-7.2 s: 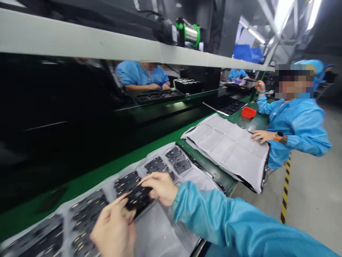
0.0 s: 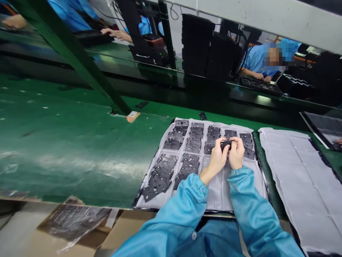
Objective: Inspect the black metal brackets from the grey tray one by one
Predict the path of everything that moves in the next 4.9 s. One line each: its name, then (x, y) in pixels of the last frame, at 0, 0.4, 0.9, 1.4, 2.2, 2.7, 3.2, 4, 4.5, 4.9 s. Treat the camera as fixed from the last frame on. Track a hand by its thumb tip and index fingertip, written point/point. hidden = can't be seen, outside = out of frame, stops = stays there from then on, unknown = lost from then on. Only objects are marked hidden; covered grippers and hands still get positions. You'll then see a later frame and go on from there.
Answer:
left hand: (227, 146)/(225, 139) (227, 147)/(224, 140) (229, 148)/(222, 141) (225, 144)/(218, 137) (227, 144)/(225, 140) (228, 145)/(226, 141) (228, 144)/(226, 141) (218, 140)/(220, 138) (217, 141)/(220, 138) (220, 142)/(221, 136)

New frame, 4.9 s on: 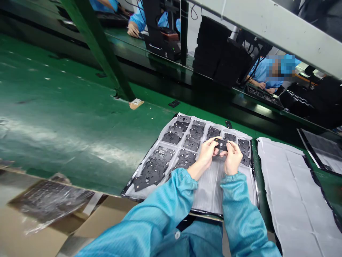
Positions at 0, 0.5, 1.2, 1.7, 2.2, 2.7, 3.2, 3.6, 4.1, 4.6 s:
black metal bracket: (221, 144) (232, 147) (223, 145) (221, 145) (211, 144) (111, 186) (176, 191) (145, 180) (153, 179) hidden
left hand: (219, 144)/(221, 138) (224, 144)/(227, 146) (218, 141)/(220, 139) (217, 141)/(219, 139) (206, 140)/(207, 137) (101, 181)/(101, 177) (175, 189)/(179, 185) (142, 180)/(144, 171) (145, 187)/(157, 171) (176, 195)/(182, 181)
right hand: (228, 144)/(228, 142) (242, 144)/(241, 143) (228, 144)/(229, 143) (227, 144)/(228, 143) (231, 145)/(224, 147) (225, 143)/(222, 147) (223, 145)/(221, 147) stops

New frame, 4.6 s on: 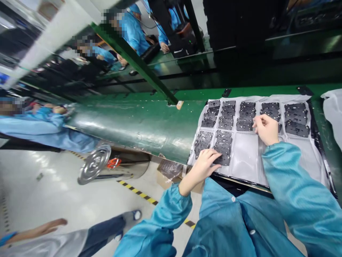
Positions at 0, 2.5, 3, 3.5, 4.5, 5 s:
black metal bracket: (305, 91) hidden (321, 91) (328, 88) (253, 120) (255, 121)
left hand: (220, 166)/(222, 155) (322, 93)/(331, 84) (325, 96)/(324, 88) (327, 88)/(326, 83) (255, 120)/(255, 120) (255, 123)/(253, 124)

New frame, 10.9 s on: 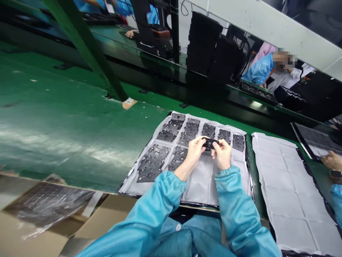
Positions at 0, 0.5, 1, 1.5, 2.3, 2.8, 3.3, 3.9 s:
black metal bracket: (210, 143) (211, 143) (211, 143) (211, 143) (212, 142) (210, 144) (209, 143) (178, 144)
left hand: (206, 139)/(209, 140) (207, 138)/(209, 138) (208, 141)/(210, 138) (207, 140)/(208, 137) (210, 144)/(211, 134) (205, 136)/(208, 138) (205, 137)/(208, 137) (176, 134)/(177, 136)
right hand: (214, 142)/(215, 145) (214, 142)/(215, 145) (214, 141)/(216, 144) (214, 142)/(216, 144) (216, 141)/(217, 143) (214, 142)/(215, 144) (213, 142)/(214, 145) (207, 147)/(207, 149)

